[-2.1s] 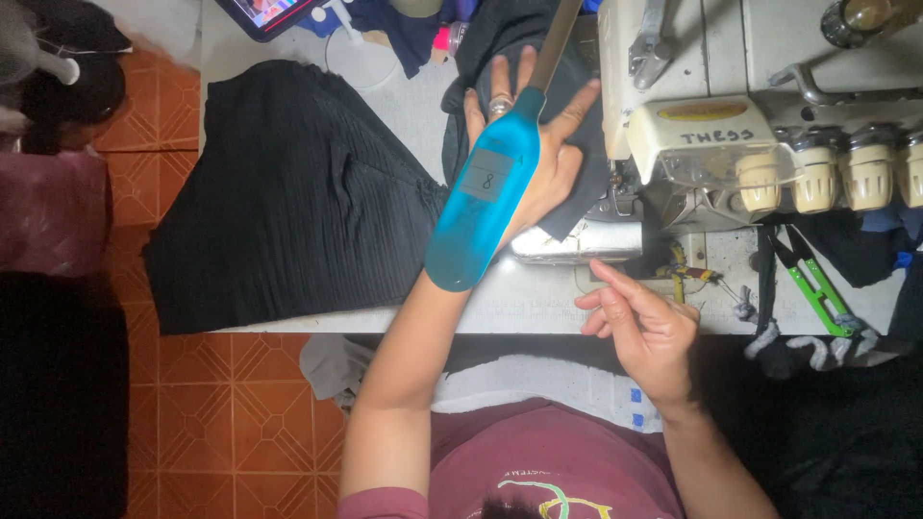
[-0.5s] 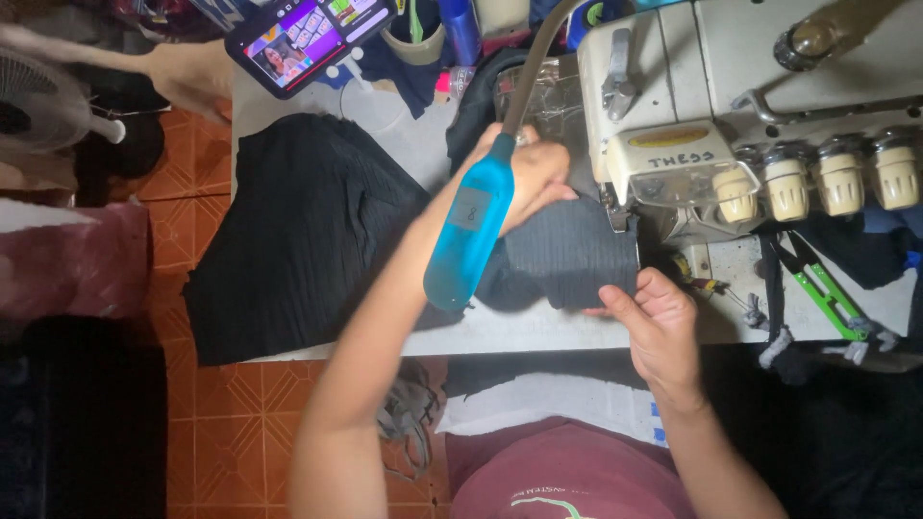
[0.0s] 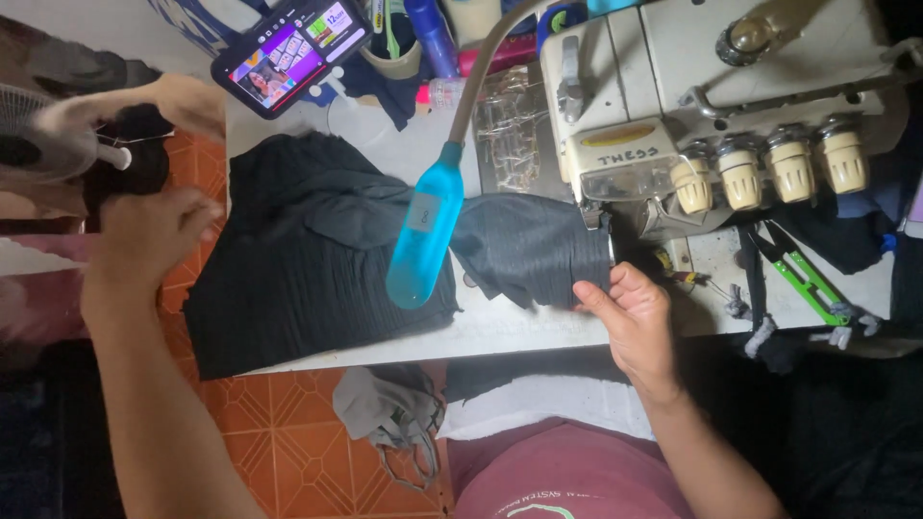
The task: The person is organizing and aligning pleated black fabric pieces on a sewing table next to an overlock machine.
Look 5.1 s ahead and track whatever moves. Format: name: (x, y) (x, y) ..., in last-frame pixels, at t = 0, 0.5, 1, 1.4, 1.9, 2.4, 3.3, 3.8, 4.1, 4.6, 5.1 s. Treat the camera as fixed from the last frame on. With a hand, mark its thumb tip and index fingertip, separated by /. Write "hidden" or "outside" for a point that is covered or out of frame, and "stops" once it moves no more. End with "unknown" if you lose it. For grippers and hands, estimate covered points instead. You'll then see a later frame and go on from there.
black pleated fabric garment piece: (483, 235) (475, 231) (459, 237) (536, 265) (530, 256) (536, 245) (546, 264) (561, 260) (564, 263) (543, 266) (542, 269)
left hand: (220, 208)/(218, 214) (327, 248)/(312, 208) (232, 196)/(248, 214) (524, 246)/(532, 233) (530, 341)/(544, 303) (553, 303)/(549, 300) (598, 276)/(593, 275) (608, 222)/(588, 220) (591, 213)/(565, 219) (566, 217)/(560, 222) (577, 240)/(570, 239)
right hand: (579, 288)/(602, 294) (584, 284)/(593, 286) (584, 290)/(590, 286) (576, 295)/(582, 280) (590, 290)/(593, 284) (590, 287)/(591, 284) (594, 287)/(593, 294) (616, 297)/(596, 288) (605, 301)/(603, 290) (576, 307)/(571, 312) (590, 317)/(582, 326)

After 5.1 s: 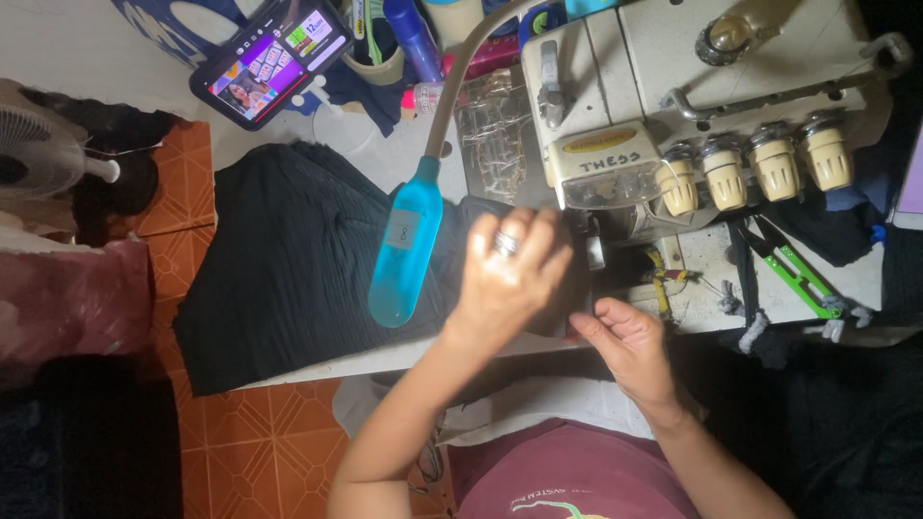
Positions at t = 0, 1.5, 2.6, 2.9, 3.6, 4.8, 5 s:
black pleated fabric garment piece: (534, 274) (477, 182) (399, 261) (400, 260) (328, 255) (526, 328) (544, 315)
green thread snips: (793, 270) (758, 273) (539, 268) (547, 253) (783, 285) (796, 274) (796, 274)
left hand: (566, 244)/(559, 244) (513, 176)/(495, 149) (418, 217)/(417, 234) (417, 221)/(417, 239) (183, 263)/(192, 231) (520, 228)/(510, 235) (543, 217)/(509, 224)
right hand: (583, 319)/(576, 328) (745, 272)/(758, 268) (539, 271)/(551, 240) (533, 248)/(555, 227) (743, 279)/(775, 262) (592, 415)/(542, 391) (572, 363)/(568, 305)

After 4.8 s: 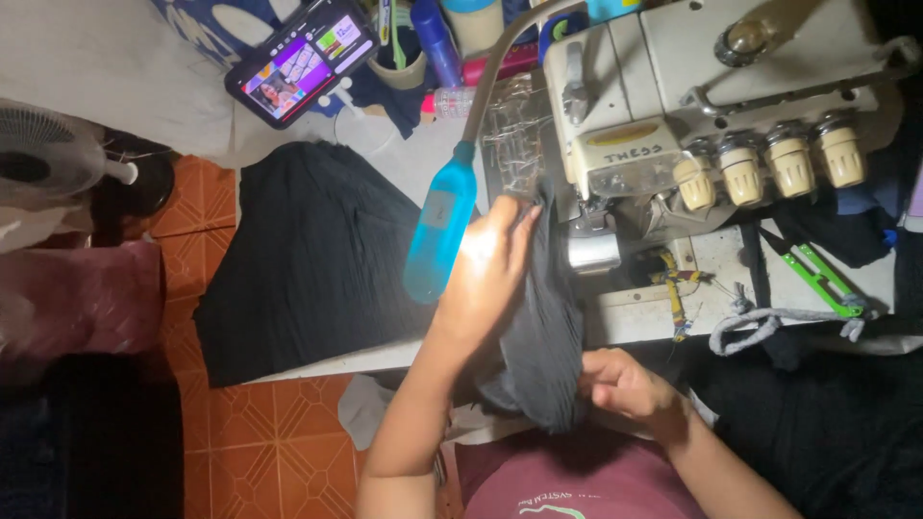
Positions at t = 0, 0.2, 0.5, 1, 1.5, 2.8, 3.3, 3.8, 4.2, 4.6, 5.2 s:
black pleated fabric garment piece: (541, 317) (558, 307) (564, 285) (572, 276) (573, 285) (532, 234) (527, 245) (556, 247) (545, 245) (536, 212) (525, 167)
left hand: (538, 217)/(528, 224) (560, 209)/(526, 216) (559, 220)/(555, 213) (575, 265)/(576, 216) (579, 245)/(569, 191) (459, 144)/(459, 122) (407, 219)/(380, 193) (581, 265)/(562, 211) (563, 203)/(543, 147) (540, 139)/(517, 87) (479, 75)/(470, 77)
right hand: (605, 405)/(554, 383) (584, 356)/(580, 299) (602, 311)/(591, 320) (596, 303)/(581, 297) (606, 320)/(581, 309) (608, 303)/(623, 327) (621, 337)/(630, 328) (601, 352)/(600, 327) (593, 342)/(594, 317) (589, 304)/(592, 275) (538, 282)/(540, 245)

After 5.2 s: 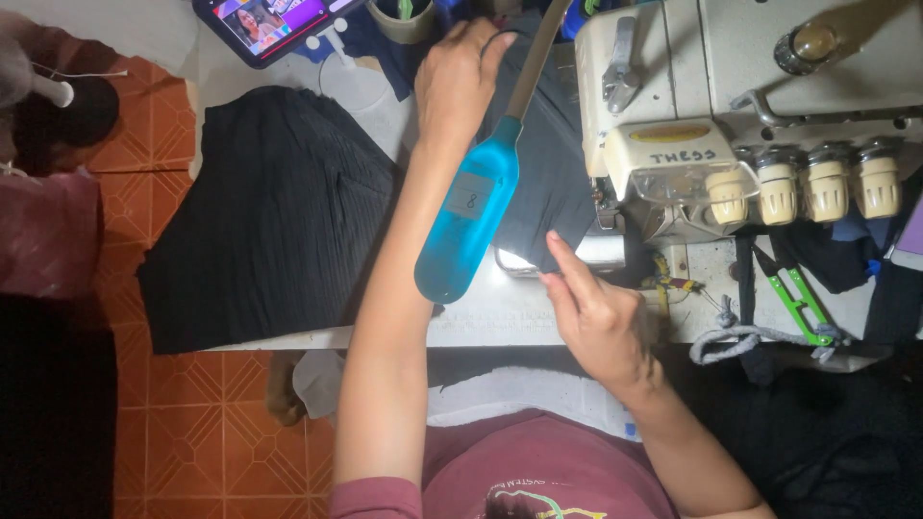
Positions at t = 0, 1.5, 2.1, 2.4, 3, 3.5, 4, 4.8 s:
black pleated fabric garment piece: (545, 151) (542, 237) (458, 219) (449, 236) (543, 266) (556, 244) (570, 266) (556, 267)
left hand: (505, 40)/(494, 40) (554, 197)/(553, 176) (261, 169)/(220, 142) (277, 186)/(258, 167) (543, 254)/(594, 252) (614, 326)/(613, 315) (618, 219)/(596, 208) (606, 230)/(572, 222)
right hand: (546, 277)/(555, 239) (602, 295)/(595, 294) (589, 298)/(598, 317) (584, 297)/(585, 302) (588, 296)/(583, 289) (591, 297)/(587, 305) (631, 299)/(606, 290) (578, 307)/(573, 306)

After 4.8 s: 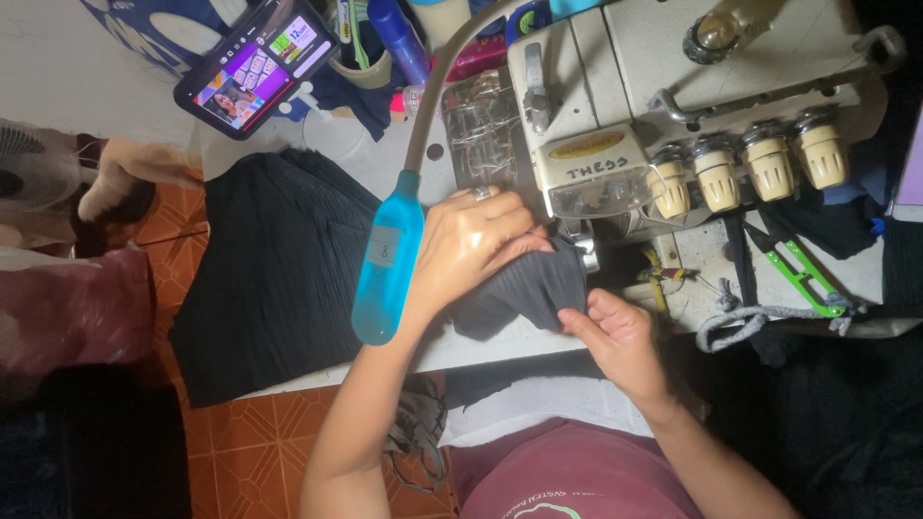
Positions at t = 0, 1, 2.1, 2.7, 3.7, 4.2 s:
black pleated fabric garment piece: (526, 281) (503, 251) (406, 198) (399, 213) (462, 373) (518, 415)
green thread snips: (798, 270) (798, 270) (779, 280) (544, 281) (648, 395) (648, 395)
left hand: (554, 243)/(524, 240) (566, 274)/(561, 242) (481, 157)/(449, 130) (449, 240)/(443, 240) (553, 430)/(553, 404) (424, 453)/(439, 434)
right hand: (563, 315)/(559, 314) (584, 307)/(581, 282) (785, 298)/(804, 273) (557, 272)/(569, 256) (562, 435)/(559, 406) (664, 298)/(670, 294)

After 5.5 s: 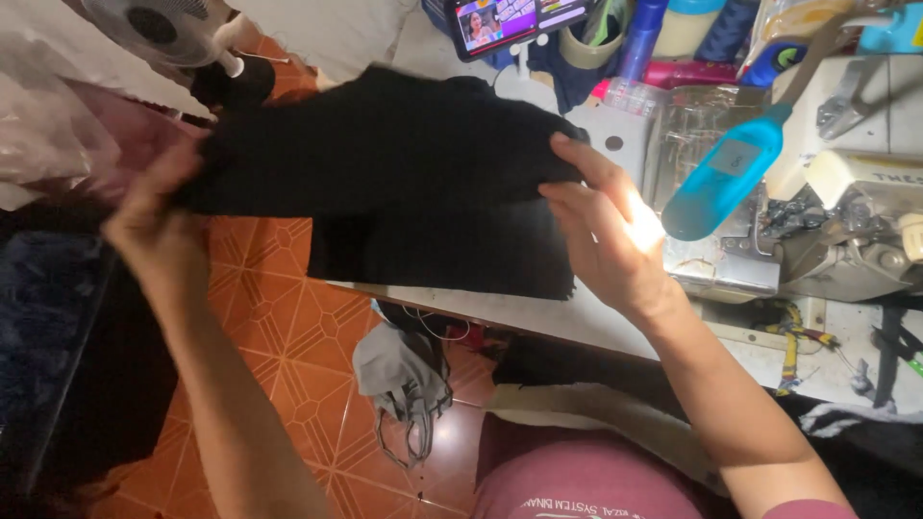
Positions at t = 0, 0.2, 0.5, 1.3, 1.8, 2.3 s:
black pleated fabric garment piece: (382, 151) (445, 193) (452, 196) (480, 188) (484, 182) (480, 180)
left hand: (196, 220)/(191, 160) (300, 259)/(326, 231) (307, 254)/(334, 230) (455, 100)/(443, 92) (457, 78)/(460, 75) (449, 59)/(441, 60)
right hand: (559, 196)/(551, 188) (551, 267)/(550, 257) (553, 300)/(555, 289) (563, 294)/(563, 286) (567, 289)/(565, 282) (562, 287)/(565, 278)

